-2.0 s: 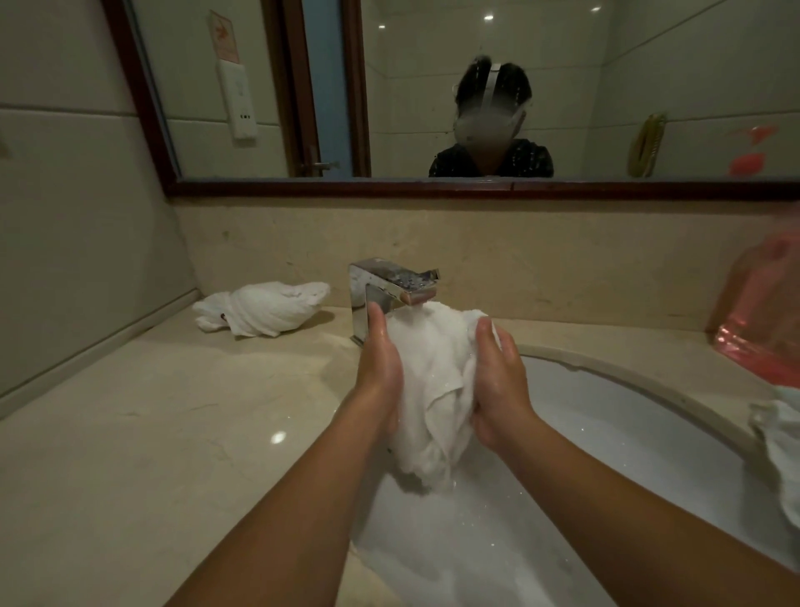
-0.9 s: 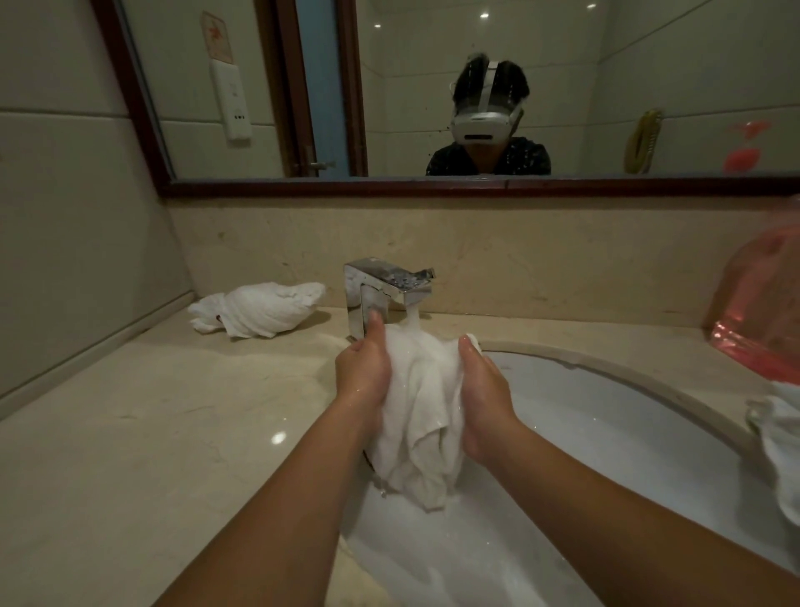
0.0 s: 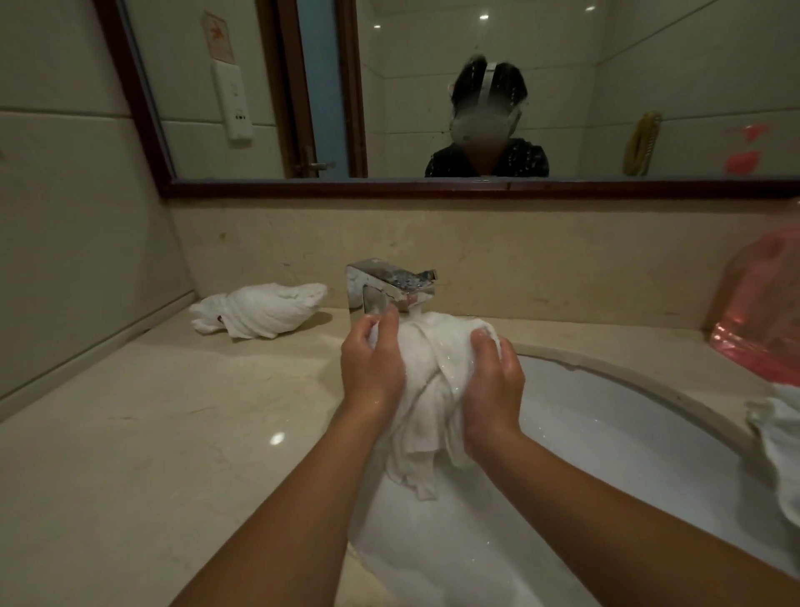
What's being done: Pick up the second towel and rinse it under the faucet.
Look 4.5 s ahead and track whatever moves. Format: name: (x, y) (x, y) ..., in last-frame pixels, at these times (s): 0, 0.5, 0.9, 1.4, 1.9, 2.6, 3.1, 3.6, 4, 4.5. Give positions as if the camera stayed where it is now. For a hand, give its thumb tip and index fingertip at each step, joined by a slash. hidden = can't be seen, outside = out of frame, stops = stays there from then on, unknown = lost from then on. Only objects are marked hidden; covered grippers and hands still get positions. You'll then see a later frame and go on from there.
white towel: (431, 394) (432, 389) (428, 396) (420, 390) (422, 412) (462, 350) (459, 361) (458, 364) (460, 367) (449, 374)
left hand: (386, 299)/(396, 324) (377, 303)/(399, 313) (372, 306)/(397, 324) (335, 304)/(371, 322) (378, 286)/(394, 301) (386, 317)/(456, 366) (375, 312)/(412, 321) (388, 306)/(439, 332) (379, 318)/(429, 339) (381, 316)/(426, 336)
right hand: (478, 331)/(463, 334) (485, 335)/(470, 341) (476, 337)/(461, 342) (460, 333)/(456, 329) (422, 323)/(416, 350) (493, 326)/(503, 321) (490, 304)/(508, 332) (475, 345)/(469, 333) (486, 344)/(489, 330) (471, 340)/(503, 336)

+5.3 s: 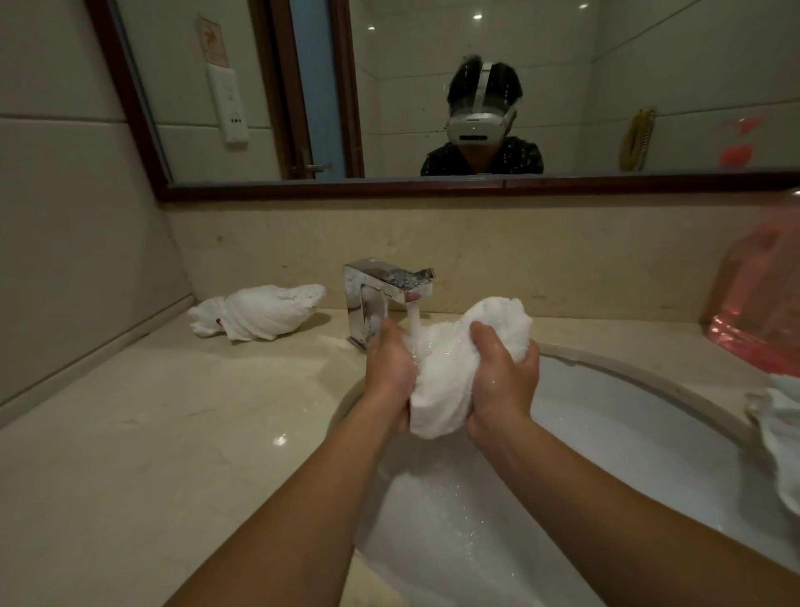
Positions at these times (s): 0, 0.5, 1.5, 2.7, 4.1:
white towel: (452, 365) (472, 369) (427, 380) (424, 388) (423, 387)
left hand: (384, 315)/(416, 331) (464, 305)/(473, 320) (369, 306)/(402, 347) (391, 300)/(396, 341) (362, 307)/(380, 333)
right hand: (471, 322)/(498, 321) (488, 307)/(501, 312) (463, 326)/(450, 345) (445, 322)/(442, 330) (451, 317)/(435, 329)

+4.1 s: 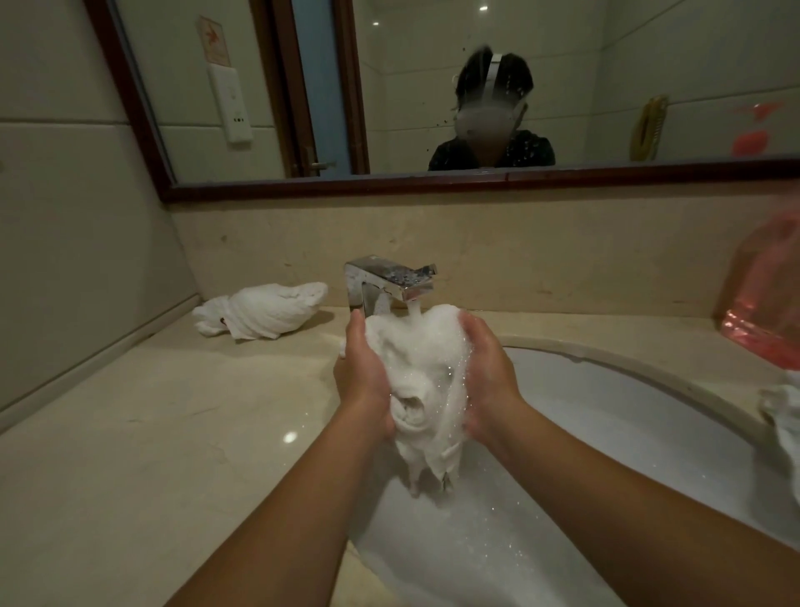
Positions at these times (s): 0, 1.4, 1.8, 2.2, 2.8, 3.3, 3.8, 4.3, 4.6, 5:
white towel: (425, 386) (433, 381) (421, 381) (431, 373) (443, 369) (435, 372) (432, 374) (409, 364) (412, 365) (421, 369)
left hand: (362, 305)/(382, 331) (348, 320)/(406, 331) (332, 303)/(373, 321) (347, 302)/(411, 315) (393, 314)/(429, 335) (395, 297)/(416, 326) (391, 305)/(433, 333) (339, 311)/(397, 316) (351, 310)/(394, 321) (401, 298)/(420, 327)
right hand: (453, 314)/(438, 327) (470, 308)/(463, 332) (476, 319)/(416, 357) (484, 313)/(440, 340) (477, 310)/(441, 333) (480, 306)/(435, 328) (476, 308)/(436, 333) (471, 306)/(438, 331) (455, 317)/(422, 333) (444, 309)/(420, 324)

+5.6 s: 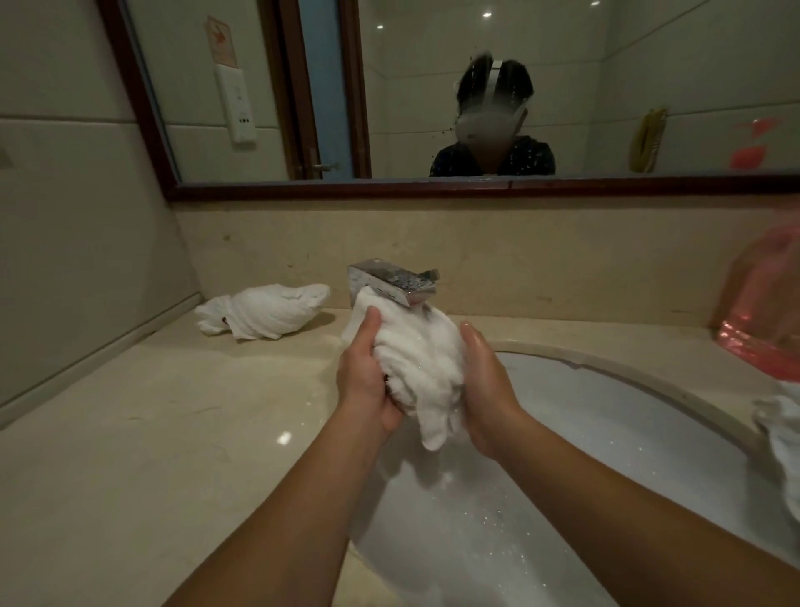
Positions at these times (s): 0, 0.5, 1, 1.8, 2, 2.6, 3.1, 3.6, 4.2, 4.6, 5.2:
white towel: (419, 363) (421, 368) (436, 376) (426, 376) (443, 355) (418, 357) (429, 362) (440, 366) (432, 361) (426, 361) (435, 365)
left hand: (386, 299)/(410, 324) (383, 297)/(411, 326) (389, 301)/(414, 334) (371, 303)/(409, 320) (359, 311)/(421, 342) (368, 317)/(406, 313) (350, 311)/(419, 311) (379, 304)/(422, 321) (398, 310)/(447, 322) (398, 314)/(438, 322) (401, 295)/(425, 326)
right hand: (461, 322)/(431, 337) (458, 325)/(424, 354) (483, 314)/(450, 344) (466, 318)/(454, 347) (481, 302)/(480, 321) (468, 318)/(428, 338) (455, 327)/(469, 319) (456, 330)/(472, 322) (450, 314)/(444, 321) (435, 329)/(440, 328) (475, 312)/(463, 323)

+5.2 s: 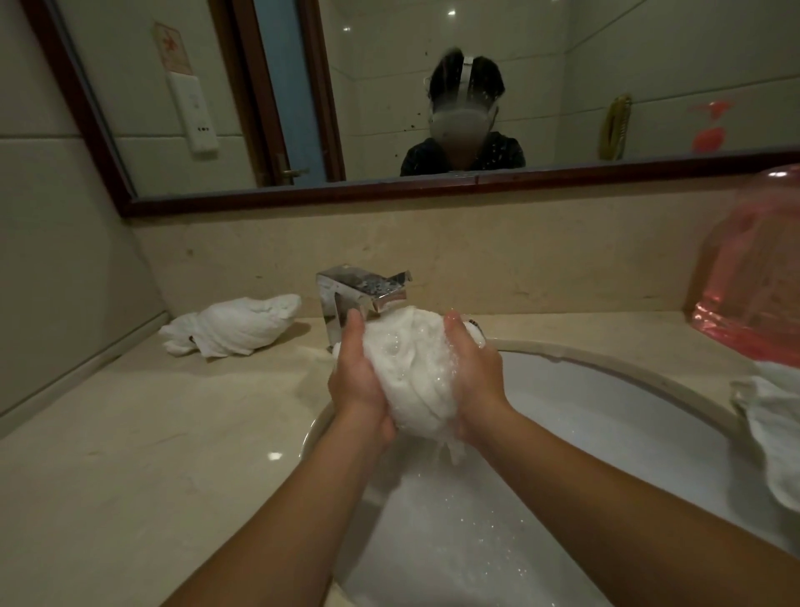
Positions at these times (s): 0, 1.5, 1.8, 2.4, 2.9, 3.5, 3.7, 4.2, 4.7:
white towel: (411, 370) (404, 369) (425, 361) (413, 366) (413, 371) (417, 368) (414, 368) (421, 374) (411, 363)
left hand: (369, 301)/(399, 330) (343, 319)/(372, 347) (364, 307)/(374, 339) (380, 323)/(371, 329) (366, 300)/(403, 330) (395, 359)/(390, 348) (385, 316)/(423, 336) (389, 346)/(416, 344) (352, 322)/(402, 318)
right hand: (448, 313)/(437, 325) (426, 319)/(426, 344) (456, 315)/(443, 343) (434, 310)/(418, 347) (426, 329)/(420, 342) (442, 313)/(424, 343) (412, 340)/(429, 341) (437, 316)/(442, 326) (454, 306)/(475, 311)

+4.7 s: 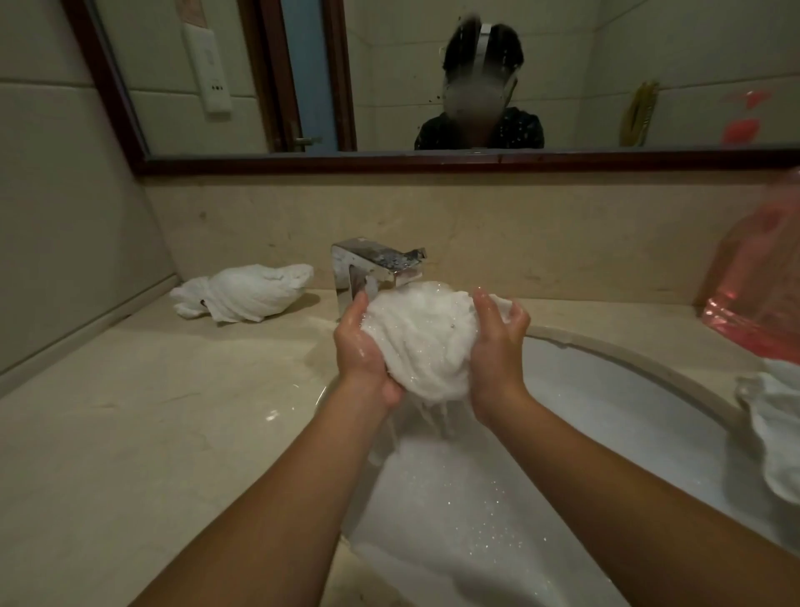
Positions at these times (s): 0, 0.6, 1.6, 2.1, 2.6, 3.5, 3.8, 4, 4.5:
white towel: (422, 339) (428, 341) (438, 348) (438, 348) (431, 351) (404, 331) (393, 272) (384, 271) (385, 256)
chrome faucet handle: (416, 254) (416, 254) (416, 254) (416, 254) (416, 254) (416, 254) (416, 254) (404, 250) (400, 214)
left hand: (366, 295)/(416, 294) (370, 282)/(427, 301) (401, 289)/(451, 328) (424, 300)/(433, 318) (402, 290)/(414, 320) (347, 272)/(372, 297) (361, 208)/(373, 246) (370, 200)/(374, 245) (364, 166)/(367, 241)
right hand: (470, 286)/(488, 293) (454, 286)/(457, 301) (450, 290)/(455, 284) (460, 291)/(445, 318) (446, 295)/(442, 326) (446, 292)/(427, 314) (448, 246)/(455, 262) (418, 219)/(421, 243) (413, 191)/(389, 222)

